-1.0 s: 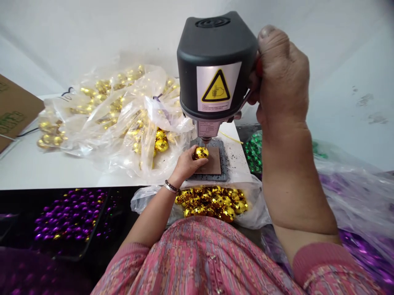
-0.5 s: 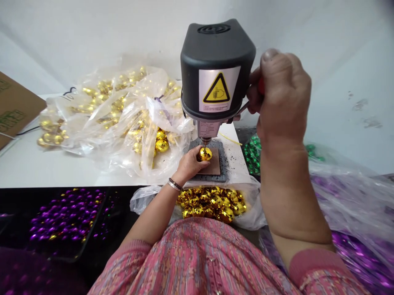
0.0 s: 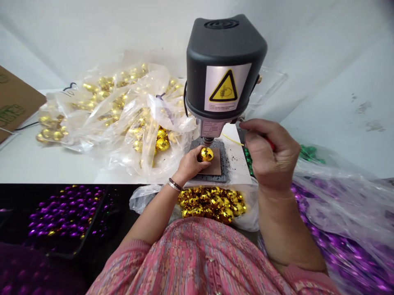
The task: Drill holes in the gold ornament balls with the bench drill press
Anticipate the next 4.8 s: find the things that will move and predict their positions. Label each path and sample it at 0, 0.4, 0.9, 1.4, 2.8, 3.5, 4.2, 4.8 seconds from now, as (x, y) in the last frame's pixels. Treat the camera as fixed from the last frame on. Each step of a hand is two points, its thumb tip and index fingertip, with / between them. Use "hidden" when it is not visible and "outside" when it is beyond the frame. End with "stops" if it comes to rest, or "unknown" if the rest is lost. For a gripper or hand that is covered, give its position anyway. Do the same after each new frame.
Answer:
drill press lever with red knob: (262, 138) (252, 136) (246, 136) (249, 132) (256, 127) (257, 122) (254, 87) (265, 130)
gold faceted ornament ball: hidden hidden hidden hidden (171, 147) (198, 154) (206, 154) (207, 155)
left hand: (209, 163)/(208, 149) (209, 164)/(208, 148) (209, 163)/(206, 148) (209, 164)/(207, 149) (175, 149)/(171, 140) (201, 158)/(197, 150) (209, 162)/(206, 145) (209, 163)/(208, 149)
right hand: (249, 133)/(238, 124) (247, 139)/(237, 133) (245, 145)/(237, 142) (256, 132)/(245, 127) (273, 109)/(257, 111) (276, 103)/(252, 111) (273, 34)/(259, 60) (251, 122)/(241, 128)

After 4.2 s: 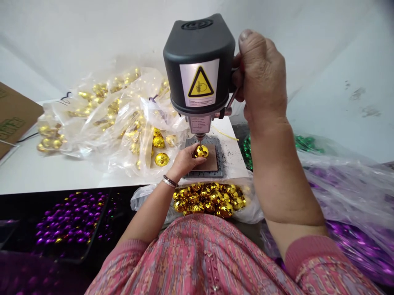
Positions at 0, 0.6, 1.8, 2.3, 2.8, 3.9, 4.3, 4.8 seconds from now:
drill press lever with red knob: (238, 82) (247, 121) (236, 115) (236, 112) (234, 116) (235, 115) (235, 115) (237, 113)
gold faceted ornament ball: (202, 152) (202, 152) (202, 152) (194, 196) hidden hidden hidden hidden
gold faceted ornament ball: (162, 160) (162, 160) (162, 160) (162, 160) (165, 155) (170, 143) (182, 155) (196, 151)
left hand: (205, 159)/(202, 143) (205, 160)/(203, 147) (205, 161)/(204, 148) (185, 178)/(186, 163) (167, 160)/(163, 153) (171, 151)/(167, 141) (179, 154)/(178, 148) (201, 153)/(198, 150)
right hand: (248, 31)/(238, 56) (234, 116)/(226, 122) (243, 108)/(233, 103) (250, 82)/(240, 90) (248, 94)/(238, 99) (247, 99)/(236, 102) (249, 99)/(237, 102) (248, 98)/(233, 103)

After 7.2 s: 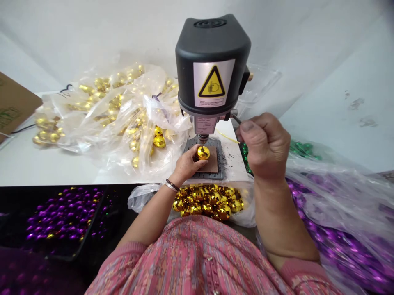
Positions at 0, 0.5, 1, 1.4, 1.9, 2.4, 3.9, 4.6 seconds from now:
drill press lever with red knob: (244, 126) (240, 131) (238, 130) (244, 130) (250, 111) (250, 116) (242, 116) (244, 120)
gold faceted ornament ball: (204, 153) (204, 154) (204, 153) (204, 154) (193, 164) (191, 172) hidden hidden
left hand: (206, 161)/(203, 147) (206, 161)/(203, 146) (206, 161)/(203, 147) (206, 162)/(203, 147) (194, 173)/(191, 156) (191, 181)/(189, 163) unknown
right hand: (247, 121)/(245, 139) (243, 133)/(237, 144) (242, 142)/(236, 147) (258, 112)/(244, 133) (269, 70)/(251, 103) (269, 80)/(254, 109) (256, 83)/(240, 111) (264, 92)/(247, 117)

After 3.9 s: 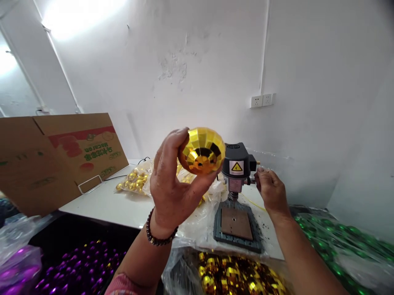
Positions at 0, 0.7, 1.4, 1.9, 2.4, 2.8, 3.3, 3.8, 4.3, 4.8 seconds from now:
drill press lever with red knob: (257, 179) (258, 181) (259, 175) (258, 167) (258, 166) (259, 180) (265, 192) (262, 192) (259, 191) (258, 177)
gold faceted ornament ball: hidden (200, 197) (224, 212) (231, 207) (237, 212) (236, 213) (237, 213) (237, 213) (237, 213) (228, 230)
left hand: (216, 168)/(191, 128) (197, 200)/(200, 194) (225, 218)/(223, 208) (235, 212)/(231, 210) (240, 221)/(234, 205) (240, 222)/(234, 206) (240, 221)/(235, 207) (240, 222)/(235, 207) (240, 222)/(236, 208) (229, 242)/(231, 225)
right hand: (258, 166)/(257, 178) (262, 170)/(261, 181) (260, 159)/(260, 173) (261, 141)/(255, 156) (259, 143)/(256, 156) (258, 172)/(263, 182) (255, 187)/(259, 194) (258, 195)/(261, 197) (261, 193)/(263, 199) (262, 162)/(264, 175)

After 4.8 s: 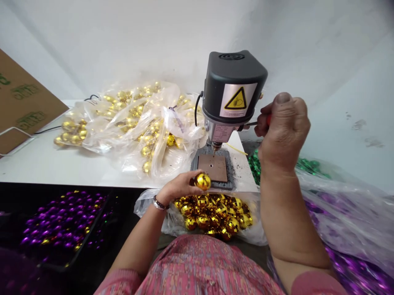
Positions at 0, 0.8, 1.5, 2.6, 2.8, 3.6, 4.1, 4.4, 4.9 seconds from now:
drill press lever with red knob: (262, 121) (259, 127) (260, 130) (261, 105) (260, 105) (258, 106) (259, 107) (264, 115) (266, 141)
gold faceted ornament ball: hidden hidden (201, 170) (206, 161) (208, 161) (209, 157) (212, 160) stops
left hand: (203, 191)/(206, 174) (193, 142)/(187, 142) (207, 180)/(200, 160) (213, 165)/(208, 157) (212, 166)/(209, 154) (215, 161)/(212, 159) (216, 169)/(213, 153) stops
right hand: (284, 91)/(270, 117) (280, 112)/(265, 127) (280, 116)/(265, 129) (278, 48)/(263, 84) (275, 50)/(263, 82) (273, 54)/(268, 80) (280, 51)/(269, 80) (279, 80)/(282, 104) (257, 135)/(260, 147)

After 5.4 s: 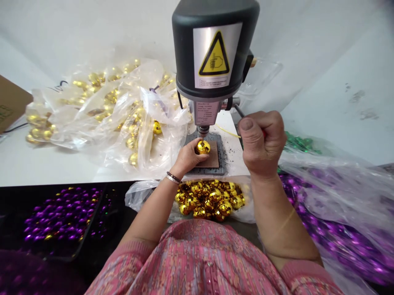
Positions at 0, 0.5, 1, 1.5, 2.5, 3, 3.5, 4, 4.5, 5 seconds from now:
drill press lever with red knob: (247, 121) (241, 121) (247, 118) (254, 63) (258, 72) (257, 80) (255, 89) (261, 67) (254, 58) (255, 58)
gold faceted ornament ball: (204, 148) (204, 147) (204, 148) (197, 175) hidden hidden hidden hidden hidden hidden
gold faceted ornament ball: hidden hidden hidden hidden (163, 150) (163, 150) (172, 149) (185, 148) (195, 145) (204, 147)
left hand: (207, 155)/(203, 139) (207, 155)/(205, 141) (207, 157)/(204, 140) (200, 190)/(200, 169) (124, 138)/(122, 137) (156, 149)/(159, 144) unknown
right hand: (244, 121)/(244, 133) (238, 134)/(238, 138) (265, 101)/(250, 116) outside/(258, 56) outside/(262, 65) outside/(263, 71) (303, 32)/(259, 81) outside/(266, 62) outside/(256, 39) outside/(257, 40)

